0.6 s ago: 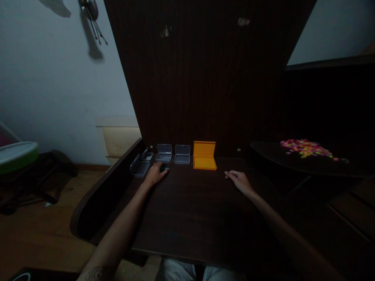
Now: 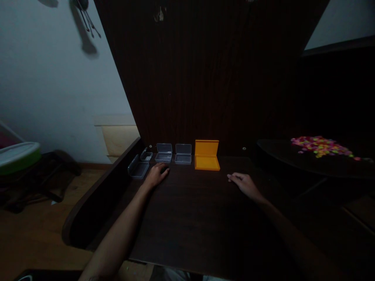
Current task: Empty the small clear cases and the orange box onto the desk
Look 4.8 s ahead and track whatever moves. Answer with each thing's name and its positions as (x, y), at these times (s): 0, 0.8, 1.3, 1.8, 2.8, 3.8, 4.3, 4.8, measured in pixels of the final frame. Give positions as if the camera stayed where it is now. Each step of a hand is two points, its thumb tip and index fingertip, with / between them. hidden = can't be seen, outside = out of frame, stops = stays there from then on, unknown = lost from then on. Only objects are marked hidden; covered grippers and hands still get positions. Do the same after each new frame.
left hand: (169, 169)/(170, 168) (169, 172)/(170, 166) (170, 173)/(170, 164) (191, 188)/(196, 182) (193, 192)/(196, 181) (194, 196)/(196, 181) (194, 197)/(197, 181) unknown
right hand: (228, 175)/(230, 183) (227, 178)/(229, 186) (228, 179)/(229, 187) (224, 183)/(231, 192) (217, 194)/(210, 185) (215, 202)/(208, 186) unknown

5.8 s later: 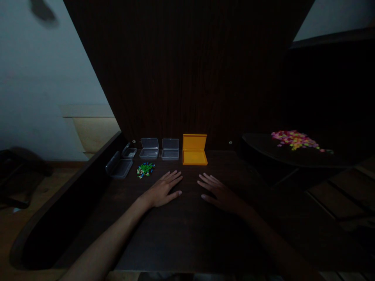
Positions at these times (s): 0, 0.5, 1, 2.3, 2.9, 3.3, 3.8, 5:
pile of small green and blue pieces: (145, 169) (145, 169) (145, 169) (145, 169) (148, 169) (148, 169) (153, 172) (161, 172)
left hand: (181, 194)/(185, 178) (182, 194)/(185, 178) (182, 193)/(184, 178) (164, 173)/(166, 163) (152, 171)/(151, 161) (156, 173)/(155, 162) (160, 178)/(161, 165) (169, 176)/(167, 164)

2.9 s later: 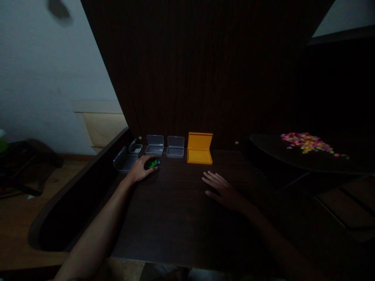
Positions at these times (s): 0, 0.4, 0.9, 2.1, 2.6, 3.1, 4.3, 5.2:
pile of small green and blue pieces: (153, 165) (154, 165) (158, 168) (165, 169) (171, 175) hidden (196, 201) (195, 198)
left hand: (157, 167)/(156, 157) (160, 169)/(159, 158) (165, 174)/(165, 162) (173, 173)/(171, 161) (180, 179)/(179, 166) unknown
right hand: (206, 193)/(201, 178) (206, 193)/(201, 178) (206, 193)/(201, 178) (206, 193)/(201, 178) (206, 193)/(201, 178) (206, 192)/(201, 178) (209, 187)/(201, 178) (209, 186)/(201, 178)

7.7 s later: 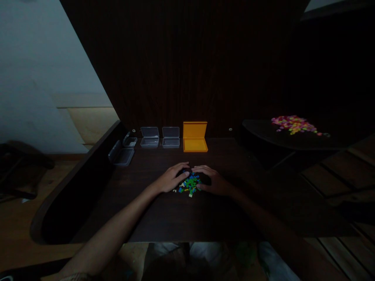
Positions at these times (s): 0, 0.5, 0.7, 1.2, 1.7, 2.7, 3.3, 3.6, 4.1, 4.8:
left hand: (189, 174)/(192, 169) (191, 179)/(194, 170) (191, 181)/(194, 171) (192, 179)/(194, 171) (192, 179)/(194, 170) (179, 160)/(183, 162) (179, 172)/(182, 167) (180, 168)/(183, 162) (183, 166)/(184, 155) (187, 166)/(187, 155)
right hand: (196, 187)/(190, 173) (195, 182)/(190, 174) (194, 183)/(190, 175) (193, 178)/(190, 174) (193, 178)/(190, 175) (209, 147)/(207, 148) (205, 149)/(204, 150) (206, 150)/(204, 151) (210, 147)/(209, 149) (206, 137)/(204, 136)

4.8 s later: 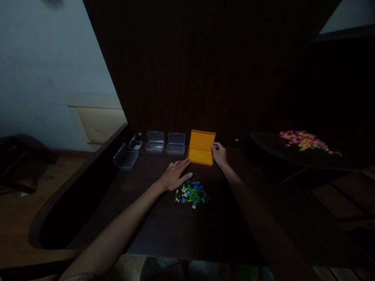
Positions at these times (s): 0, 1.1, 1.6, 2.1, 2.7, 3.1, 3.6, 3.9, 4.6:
orange hinged box: (202, 148) (199, 156) (199, 157) stops
left hand: (192, 175)/(192, 163) (190, 187)/(193, 175) (190, 187)/(193, 176) (190, 186)/(193, 176) (190, 180)/(193, 173) (190, 178)/(193, 173) (190, 179)/(193, 175) (190, 178)/(193, 174) (185, 171)/(189, 170)
right hand: (212, 146)/(210, 145) (210, 152)/(207, 150) (210, 153)/(207, 151) (210, 153)/(206, 153) (210, 153)/(205, 153) (210, 153)/(205, 153) (209, 153)/(205, 154) (210, 153)/(206, 152) (211, 156)/(210, 153)

